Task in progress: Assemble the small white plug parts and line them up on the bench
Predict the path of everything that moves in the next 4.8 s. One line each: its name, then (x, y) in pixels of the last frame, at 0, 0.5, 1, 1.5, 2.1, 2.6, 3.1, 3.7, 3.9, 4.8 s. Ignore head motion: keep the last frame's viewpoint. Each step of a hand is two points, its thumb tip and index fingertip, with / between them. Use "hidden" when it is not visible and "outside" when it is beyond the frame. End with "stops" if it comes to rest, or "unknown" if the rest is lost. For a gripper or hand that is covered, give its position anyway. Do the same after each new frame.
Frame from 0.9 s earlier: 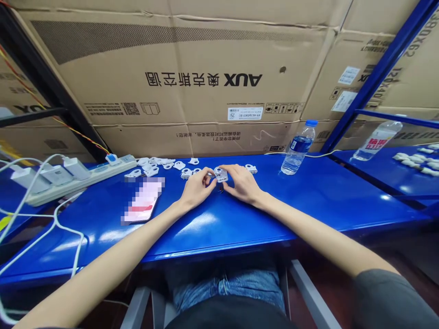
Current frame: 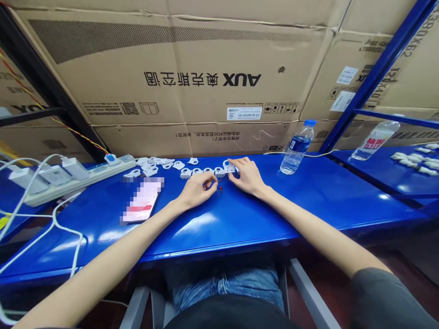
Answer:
left hand: (216, 184)/(216, 186) (216, 192)/(218, 192) (212, 183)/(212, 185) (210, 175)/(211, 173) (210, 176)/(210, 177) (215, 190)/(216, 191) (206, 176)/(207, 178) (202, 173)/(202, 171) (202, 172)/(203, 172) (203, 174)/(205, 174)
right hand: (230, 173)/(227, 161) (232, 173)/(230, 163) (223, 176)/(222, 174) (221, 176)/(218, 173) (223, 173)/(221, 172) (225, 173)/(224, 172) (219, 175)/(216, 172) (213, 172)/(211, 171) stops

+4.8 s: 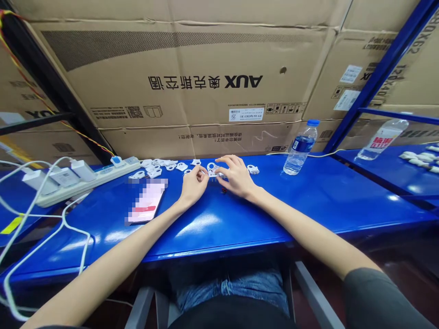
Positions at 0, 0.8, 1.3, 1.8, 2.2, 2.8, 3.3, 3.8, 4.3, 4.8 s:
white plug part: (200, 174) (200, 174) (200, 174) (200, 174) (200, 174) (200, 168) (214, 173) (215, 172) (218, 170) (203, 174)
left hand: (206, 175)/(207, 175) (211, 179)/(212, 181) (214, 191)/(215, 191) (214, 192)/(215, 193) (205, 187)/(207, 187) (195, 175)/(195, 174) (207, 180)/(207, 179) (210, 181)/(210, 183) (215, 193)/(216, 195) (213, 195)/(214, 196)
right hand: (218, 175)/(215, 174) (218, 175)/(216, 174) (218, 177)/(216, 174) (217, 175)/(214, 173) (213, 174)/(211, 170) (206, 173)/(205, 172) (222, 178)/(218, 178) (223, 177)/(220, 175) (225, 175)/(223, 173) (207, 175)/(207, 175)

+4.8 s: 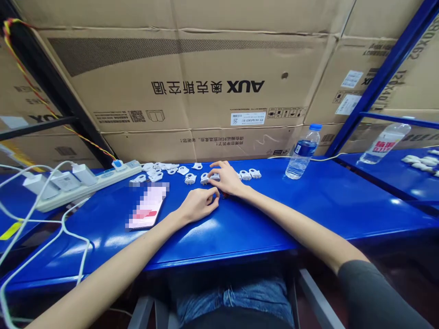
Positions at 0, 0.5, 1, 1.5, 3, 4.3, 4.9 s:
white plug part: (190, 178) (190, 178) (191, 173) (217, 179) (217, 181) (222, 174) (192, 178)
left hand: (216, 200)/(217, 201) (215, 201)/(216, 202) (214, 201)/(214, 202) (210, 186)/(210, 185) (212, 186)/(212, 189) (217, 196)/(219, 196) (216, 203)/(218, 204)
right hand: (209, 179)/(209, 179) (202, 177)/(200, 174) (195, 175)/(195, 174) (224, 183)/(221, 182) (224, 183)/(220, 181) (227, 179)/(225, 177) (196, 180)/(196, 179)

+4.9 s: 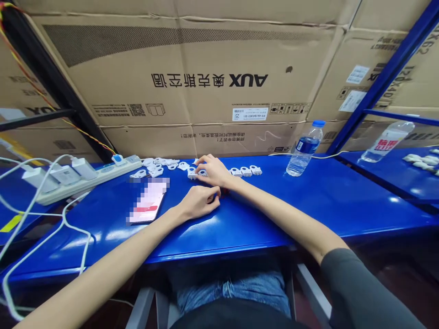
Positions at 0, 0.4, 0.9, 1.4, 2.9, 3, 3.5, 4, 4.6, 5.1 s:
left hand: (216, 199)/(218, 200) (216, 199)/(218, 201) (221, 191)/(216, 180) (223, 221)/(210, 194) (177, 198)/(182, 182) (181, 199)/(186, 186) (193, 199)/(193, 191) (221, 193)/(212, 170) (217, 210)/(215, 194) (228, 195)/(230, 192)
right hand: (195, 176)/(196, 174) (197, 177)/(196, 176) (234, 204)/(238, 182) (231, 220)/(239, 192) (275, 195)/(261, 174) (277, 195)/(259, 178) (267, 191)/(254, 181) (227, 194)/(231, 169) (235, 200)/(238, 180) (261, 167)/(253, 161)

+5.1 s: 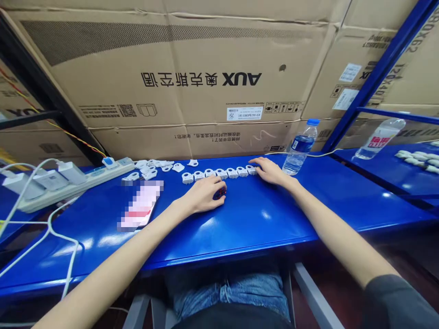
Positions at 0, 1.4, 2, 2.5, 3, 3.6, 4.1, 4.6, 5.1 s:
white plug part: (252, 169) (251, 164) (227, 176) (227, 176) (227, 178) (228, 179) (252, 167) (254, 171) (256, 172)
left hand: (224, 197)/(226, 194) (220, 182)/(224, 183) (223, 177)/(222, 177) (221, 176)/(220, 177) (223, 177)/(219, 177) (224, 178)/(221, 178) (225, 196)/(227, 195) stops
right hand: (258, 167)/(249, 162) (254, 170)/(249, 163) (233, 183)/(224, 174) (231, 183)/(223, 174) (230, 184)/(223, 175) (230, 185)/(223, 175) (254, 172)/(249, 165) (258, 173)/(249, 169) (246, 180)/(242, 166)

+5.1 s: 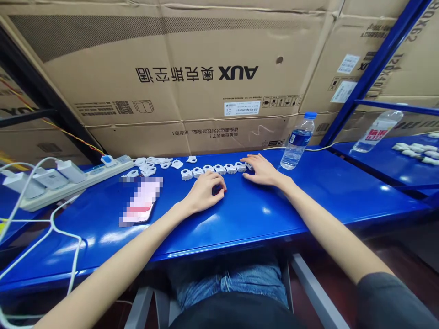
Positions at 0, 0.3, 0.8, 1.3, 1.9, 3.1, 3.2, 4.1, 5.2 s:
white plug part: (241, 166) (240, 167) (236, 160) (222, 170) (221, 170) (242, 164) (242, 165) (241, 167) hidden
left hand: (223, 190)/(225, 193) (223, 184)/(226, 186) (222, 177)/(223, 179) (219, 171)/(218, 171) (218, 171)/(215, 171) (218, 188)/(221, 189) (218, 189)/(221, 189) (219, 189)/(220, 188) (218, 184)/(219, 183)
right hand: (244, 174)/(239, 161) (241, 174)/(236, 162) (235, 171)/(235, 149) (225, 181)/(216, 160) (224, 181)/(217, 170) (243, 172)/(242, 164) (242, 173)/(241, 164) (242, 173)/(241, 165) (232, 174)/(229, 167)

